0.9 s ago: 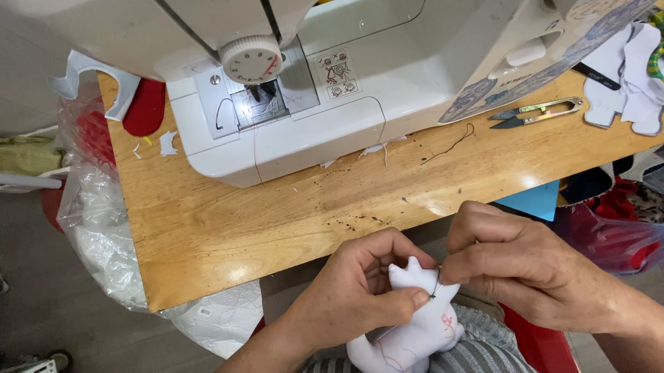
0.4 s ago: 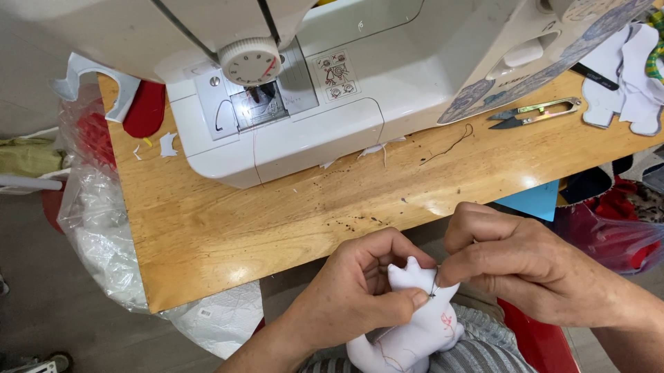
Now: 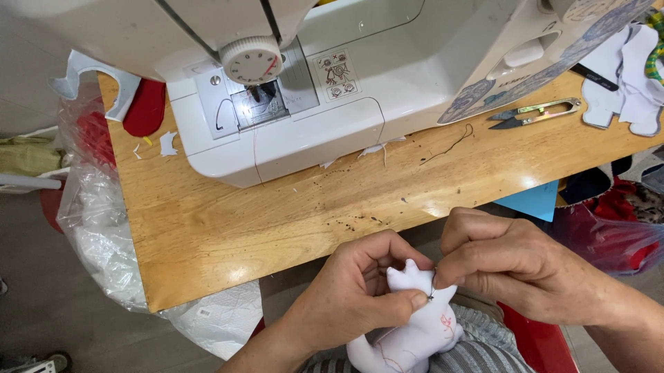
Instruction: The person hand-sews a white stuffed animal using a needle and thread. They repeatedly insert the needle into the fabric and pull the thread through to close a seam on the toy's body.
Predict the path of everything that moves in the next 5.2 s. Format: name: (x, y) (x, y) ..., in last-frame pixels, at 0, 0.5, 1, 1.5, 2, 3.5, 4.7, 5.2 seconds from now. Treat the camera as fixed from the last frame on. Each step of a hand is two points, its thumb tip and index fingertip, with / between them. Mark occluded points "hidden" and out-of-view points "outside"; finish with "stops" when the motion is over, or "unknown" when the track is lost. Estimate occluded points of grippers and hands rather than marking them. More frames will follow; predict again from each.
white stuffed cat toy: (416, 323) (415, 321) (414, 313) (412, 311) (399, 315) (409, 308) stops
sewing needle with dark thread: (432, 292) (431, 297) (420, 311) (421, 297) (416, 280) hidden (443, 286) (456, 276)
left hand: (424, 298)/(429, 271) (423, 298)/(426, 268) (417, 291)/(411, 264) (420, 276)/(406, 253) (413, 276)/(397, 259) (410, 277)/(395, 259) (415, 282)/(397, 262) (416, 278)/(397, 258)
right hand: (456, 280)/(434, 290) (453, 278)/(446, 278) (506, 237)/(497, 225) (456, 301)/(442, 290) (424, 316)/(412, 311) (478, 344)/(489, 352) (452, 293)/(446, 282) (476, 285)/(470, 284)

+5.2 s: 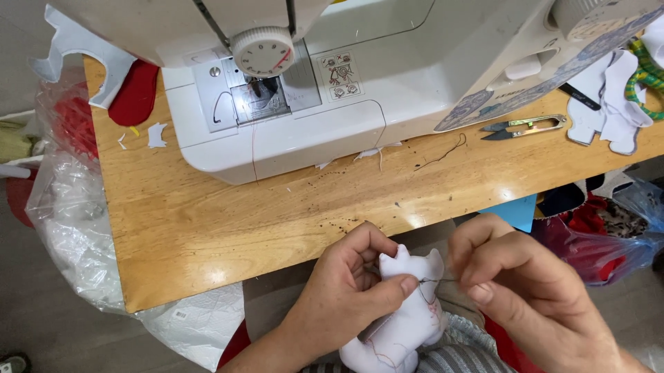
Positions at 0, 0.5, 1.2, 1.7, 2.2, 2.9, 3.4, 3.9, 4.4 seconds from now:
white stuffed cat toy: (407, 313) (407, 312) (412, 314) (416, 315) (396, 305) (370, 275) (370, 274) (366, 255) (376, 241)
sewing needle with dark thread: (459, 281) (596, 248) hidden hidden hidden (397, 259) (395, 256) (398, 260) hidden
left hand: (414, 282)/(396, 262) (412, 281)/(397, 263) (406, 283)/(426, 245) (409, 294)/(426, 264) (408, 295)/(390, 261) (390, 270)/(350, 231) (389, 269)/(348, 235) (384, 258)/(355, 242) (367, 267)/(361, 265)
right hand: (479, 290)/(473, 289) (621, 262)/(611, 251) (658, 211)/(652, 219) outside/(655, 294) unknown

